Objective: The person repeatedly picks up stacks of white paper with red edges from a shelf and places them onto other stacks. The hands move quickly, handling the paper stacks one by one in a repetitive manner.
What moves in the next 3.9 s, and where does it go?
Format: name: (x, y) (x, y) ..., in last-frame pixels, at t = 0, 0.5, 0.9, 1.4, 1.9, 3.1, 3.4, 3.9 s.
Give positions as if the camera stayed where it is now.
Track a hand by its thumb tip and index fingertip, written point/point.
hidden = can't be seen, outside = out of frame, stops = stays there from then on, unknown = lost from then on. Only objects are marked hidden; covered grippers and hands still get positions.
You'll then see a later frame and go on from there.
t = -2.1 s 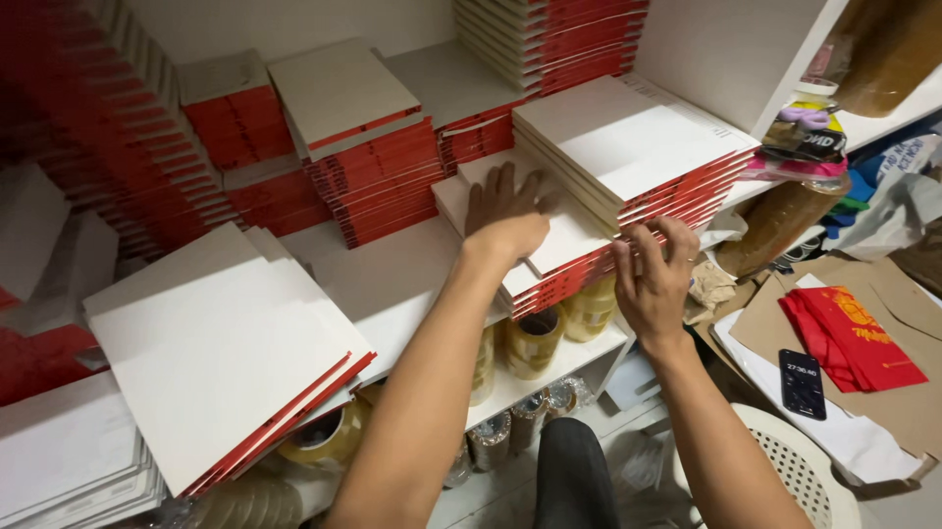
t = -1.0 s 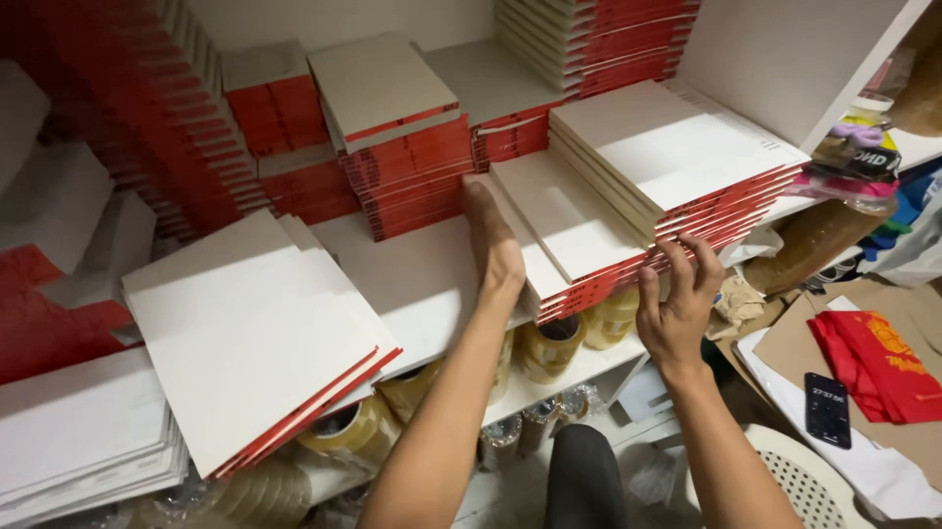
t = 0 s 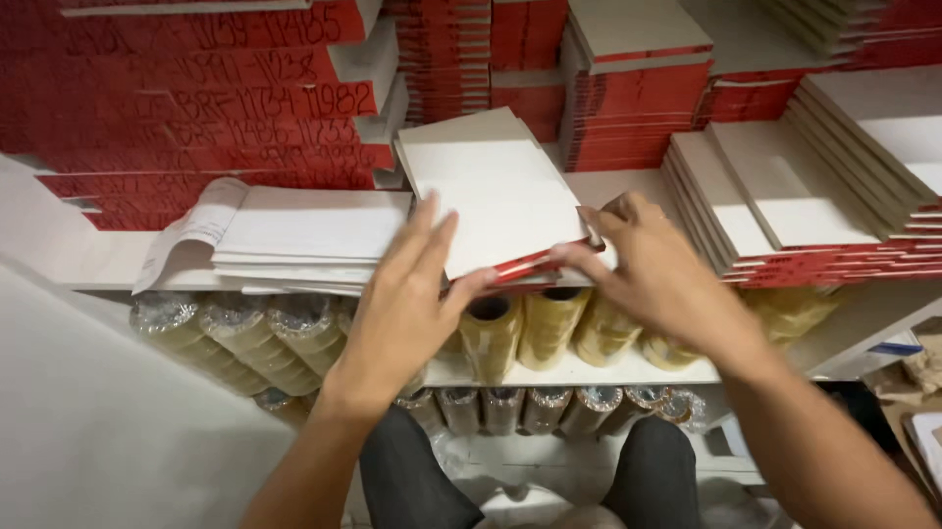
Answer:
white paper pad with red edge: (490, 198) (507, 228) (512, 243) (529, 257) (779, 193) (803, 176) (794, 180) (846, 147)
left hand: (493, 287)/(453, 217) (447, 314)/(417, 274) (431, 310)/(411, 278) (482, 353)/(409, 299) (758, 258)/(747, 217) (792, 265)/(718, 194) (790, 266)/(708, 190) (619, 321)/(620, 286)
right hand: (566, 260)/(579, 236) (578, 297)/(578, 296) (610, 290)/(597, 267) (625, 301)/(607, 261) (873, 266)/(865, 224) (813, 297)/(871, 260) (781, 325)/(838, 266) (691, 298)/(676, 285)

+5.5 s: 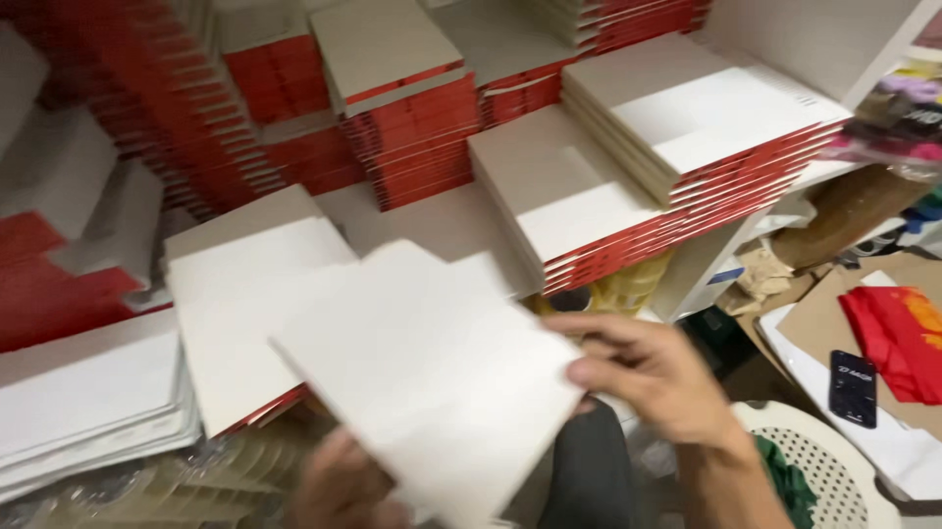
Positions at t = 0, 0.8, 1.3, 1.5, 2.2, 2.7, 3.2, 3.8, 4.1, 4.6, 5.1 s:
white paper pad with red edge: (430, 375) (564, 305) (628, 316) (628, 314) (645, 270) (649, 260) (636, 260) (661, 233) (644, 223) (635, 227) (608, 200)
right hand: (569, 382)/(546, 332) (657, 339)/(626, 309) (712, 338)/(676, 320) (718, 328)/(680, 318) (712, 262)/(678, 227) (710, 249)/(739, 240) (695, 234)/(687, 254) (714, 209)/(706, 238) (707, 203)/(698, 227) (704, 296)/(755, 227) (664, 236)/(720, 210)

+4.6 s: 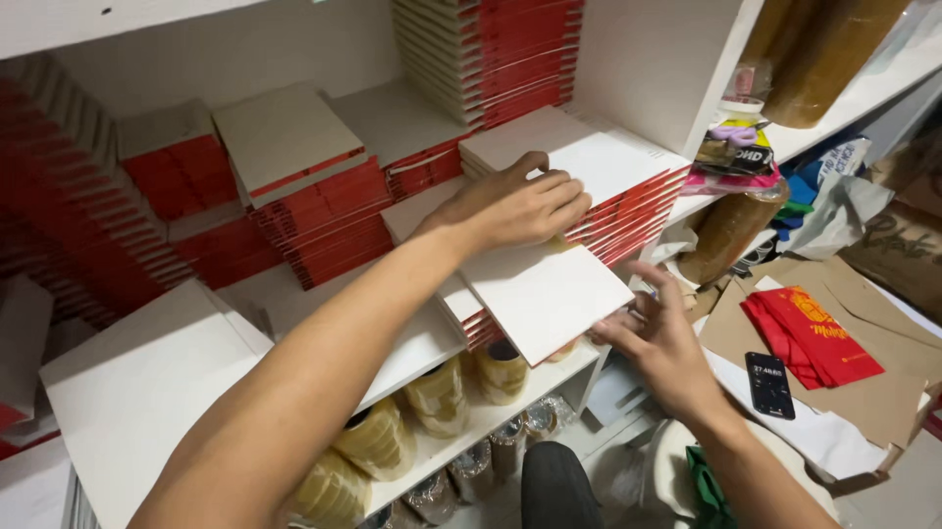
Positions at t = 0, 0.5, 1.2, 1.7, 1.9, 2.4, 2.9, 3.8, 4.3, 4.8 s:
white paper pad with red edge: (537, 282) (512, 260) (478, 228) (481, 222) (488, 226) (488, 226) (488, 226) (488, 226) hidden hidden
white paper pad with red edge: (140, 389) (140, 389) (140, 389) (140, 389) (140, 389) (62, 487) outside (387, 306) (482, 243) (470, 229)
left hand: (583, 221)/(581, 210) (587, 220)/(589, 208) (566, 276)/(543, 195) (533, 329)/(511, 248) (476, 402)/(446, 316) (215, 521)/(108, 472) outside (432, 414)/(414, 408) (490, 325)/(458, 313) (486, 316)/(448, 291)
right hand: (601, 339)/(632, 270) (560, 288)/(604, 258) (539, 301)/(583, 243) (529, 323)/(568, 255) (543, 325)/(567, 270) (285, 442)/(308, 363) (286, 497)/(294, 445) (525, 301)/(526, 289) (561, 285)/(578, 266) (542, 273)/(564, 266)

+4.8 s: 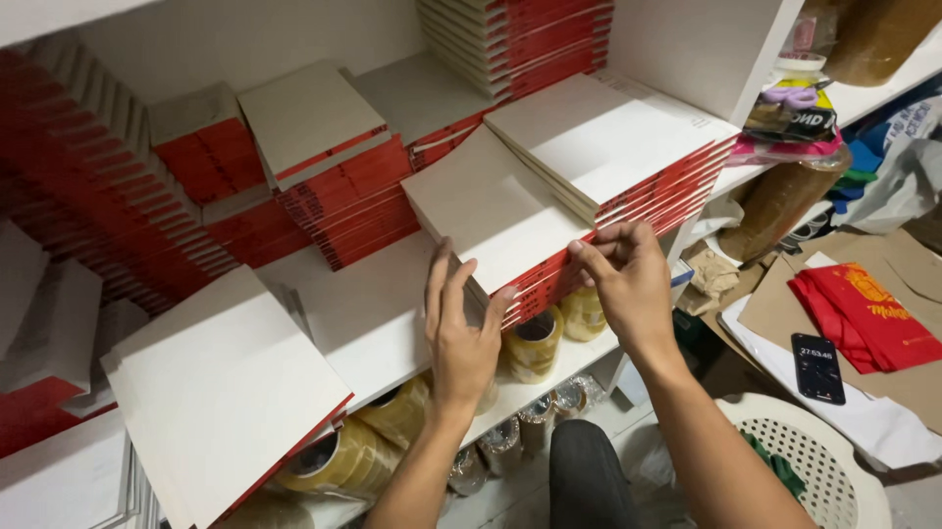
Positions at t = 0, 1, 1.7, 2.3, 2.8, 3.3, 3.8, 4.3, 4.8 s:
white paper pad with red edge: (496, 209) (472, 208) (473, 224) (476, 224) (487, 210) (487, 210) (487, 210) (487, 210) hidden
white paper pad with red edge: (225, 389) (225, 389) (225, 389) (225, 389) (225, 389) (221, 401) (425, 399) (476, 306) (482, 241)
left hand: (512, 299)/(474, 273) (507, 308)/(466, 272) (509, 305)/(468, 272) (508, 309)/(468, 272) (406, 462)/(379, 427) outside/(175, 528) (310, 450)/(350, 386) (427, 299)/(389, 272) (432, 231)/(376, 225)
right hand: (572, 254)/(596, 246) (524, 247)/(525, 227) (429, 200)/(479, 179) (429, 193)/(474, 170) (403, 342)/(384, 324) (340, 419)/(280, 396) (558, 406)/(528, 363) (603, 338)/(581, 306) (631, 255)/(633, 207)

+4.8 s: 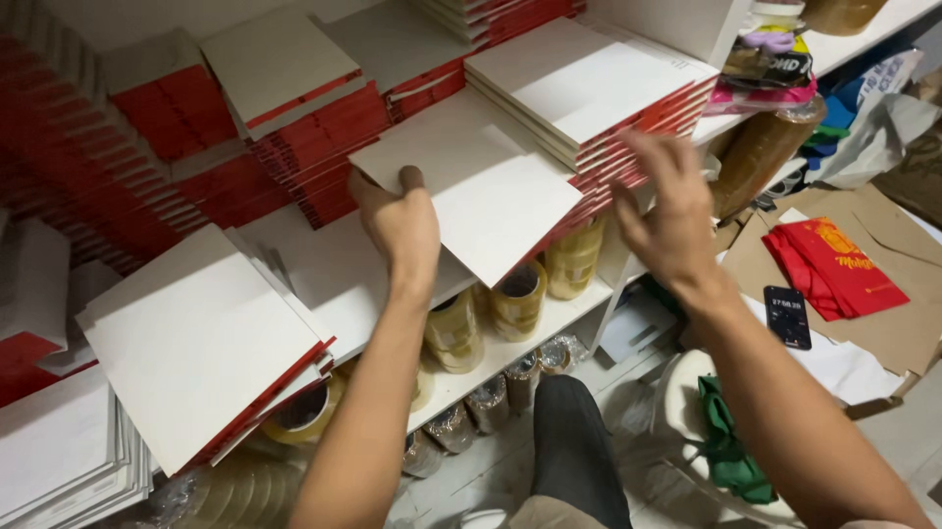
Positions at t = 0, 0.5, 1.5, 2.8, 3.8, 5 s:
white paper pad with red edge: (468, 191) (480, 193) (474, 183) (473, 158) (482, 141) (486, 144)
left hand: (417, 178)/(359, 174) (443, 177)/(390, 191) (523, 258)/(529, 218) (532, 222)/(538, 192) (560, 194)/(551, 179) (530, 213)/(516, 172)
right hand: (616, 199)/(618, 148) (598, 178)/(542, 107) (610, 170)/(553, 119) (597, 157)/(568, 145) (592, 143)/(551, 119) (587, 177)/(561, 126)

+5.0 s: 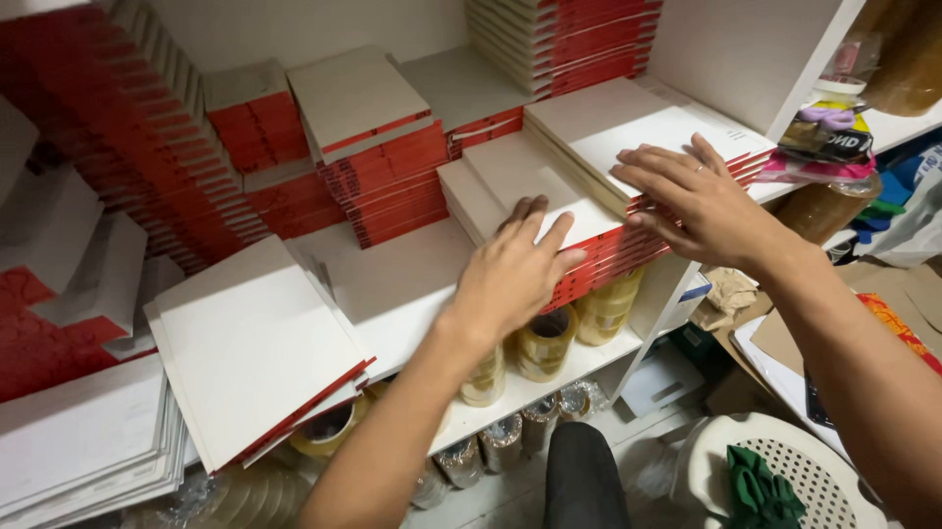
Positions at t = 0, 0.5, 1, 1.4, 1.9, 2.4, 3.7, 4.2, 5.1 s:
white paper pad with red edge: (253, 348) (253, 348) (253, 348) (253, 348) (253, 348) (253, 348) (253, 348) (253, 348) (343, 398)
left hand: (579, 261)/(568, 219) (479, 211)/(455, 203) (493, 210)/(467, 189) (511, 208)/(476, 191) (465, 218)/(451, 191) (464, 231)/(450, 210) unknown
right hand: (637, 231)/(617, 180) (639, 231)/(620, 177) (669, 187)/(700, 126) (632, 218)/(641, 155) (667, 211)/(693, 153) (596, 270)/(636, 220) outside (424, 425)/(413, 402) (482, 398)/(447, 375)

